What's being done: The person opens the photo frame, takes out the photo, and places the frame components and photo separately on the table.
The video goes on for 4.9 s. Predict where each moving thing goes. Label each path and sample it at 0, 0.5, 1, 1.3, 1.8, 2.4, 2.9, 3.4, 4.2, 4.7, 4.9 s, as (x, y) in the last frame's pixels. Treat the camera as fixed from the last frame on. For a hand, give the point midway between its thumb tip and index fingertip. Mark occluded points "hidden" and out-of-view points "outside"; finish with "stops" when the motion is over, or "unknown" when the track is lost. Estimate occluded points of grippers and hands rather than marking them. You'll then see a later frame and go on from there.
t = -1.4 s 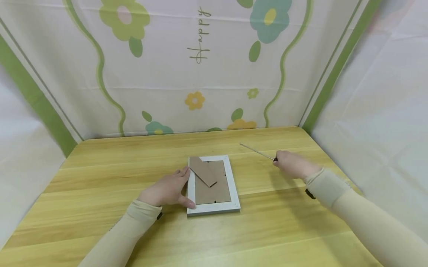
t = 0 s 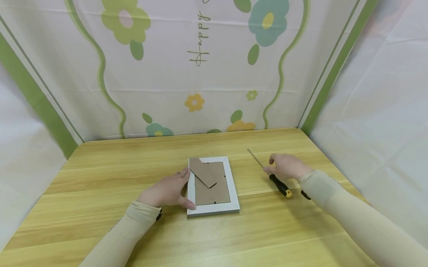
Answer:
white photo frame: (212, 185) (212, 185) (212, 185) (213, 185) (208, 182) (207, 164) (214, 176) (216, 181) stops
left hand: (191, 190) (191, 189) (193, 194) (196, 206) (188, 198) (178, 165) (183, 170) (189, 183) (186, 187) (187, 186) (188, 181)
right hand: (268, 169) (250, 161) (230, 160) (223, 159) (230, 168) (237, 155) (238, 175) (241, 183) (240, 187) (240, 187) (248, 180)

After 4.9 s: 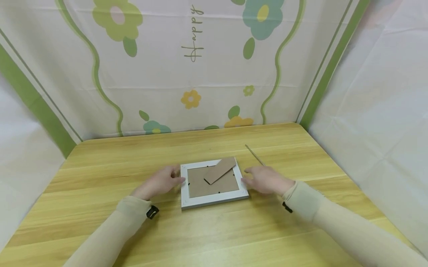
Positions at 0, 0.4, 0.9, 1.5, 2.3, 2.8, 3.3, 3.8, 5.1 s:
black-handled screwdriver: (262, 164) (262, 164) (267, 165) (258, 136) (232, 169) (227, 171) (225, 172) (224, 173) (218, 162)
left hand: (184, 178) (186, 188) (186, 190) unknown
right hand: (244, 176) (269, 171) (275, 170) (268, 140) (240, 169) (238, 171) (237, 171) (236, 171) (235, 161)

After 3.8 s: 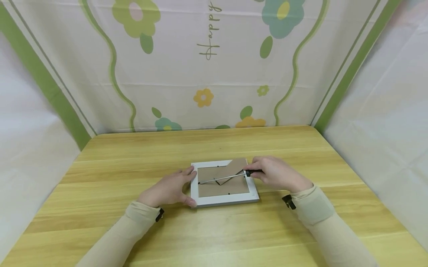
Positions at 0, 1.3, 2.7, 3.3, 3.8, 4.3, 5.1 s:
black-handled screwdriver: (237, 175) (233, 164) (215, 162) (210, 162) (206, 163) (220, 161) (235, 172)
right hand: (248, 173) (248, 164) (227, 154) (217, 154) (215, 155) (233, 158) (246, 173)

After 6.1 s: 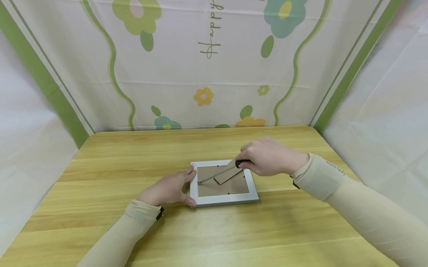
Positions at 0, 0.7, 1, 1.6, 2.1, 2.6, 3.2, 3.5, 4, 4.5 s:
black-handled screwdriver: (233, 167) (227, 162) (217, 160) (203, 161) (196, 163) (194, 164) (195, 165) (200, 164) (206, 160) (199, 166)
right hand: (244, 168) (239, 160) (229, 155) (208, 149) (193, 149) (185, 148) (185, 149) (197, 151) (209, 148) (192, 151)

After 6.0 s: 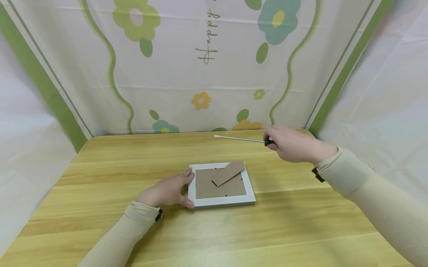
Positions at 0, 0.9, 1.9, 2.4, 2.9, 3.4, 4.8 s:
white photo frame: (221, 184) (221, 184) (221, 184) (221, 184) (221, 184) (219, 183) (220, 172)
black-handled screwdriver: (257, 141) (283, 172) (284, 173) (297, 172) stops
right hand: (269, 146) (292, 181) (279, 171) (259, 165) (247, 166) (249, 172) (241, 175)

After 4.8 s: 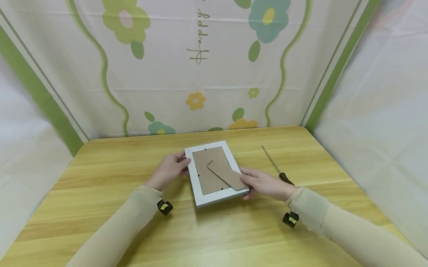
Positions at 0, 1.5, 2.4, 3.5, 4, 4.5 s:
white photo frame: (215, 171) (220, 183) stops
black-handled screwdriver: (278, 170) (278, 170) (274, 170) (274, 162) (263, 156) (237, 167)
left hand: (189, 157) (202, 177) (197, 186) stops
right hand: (235, 174) (235, 192) (279, 172) (287, 168) (280, 159) (259, 169)

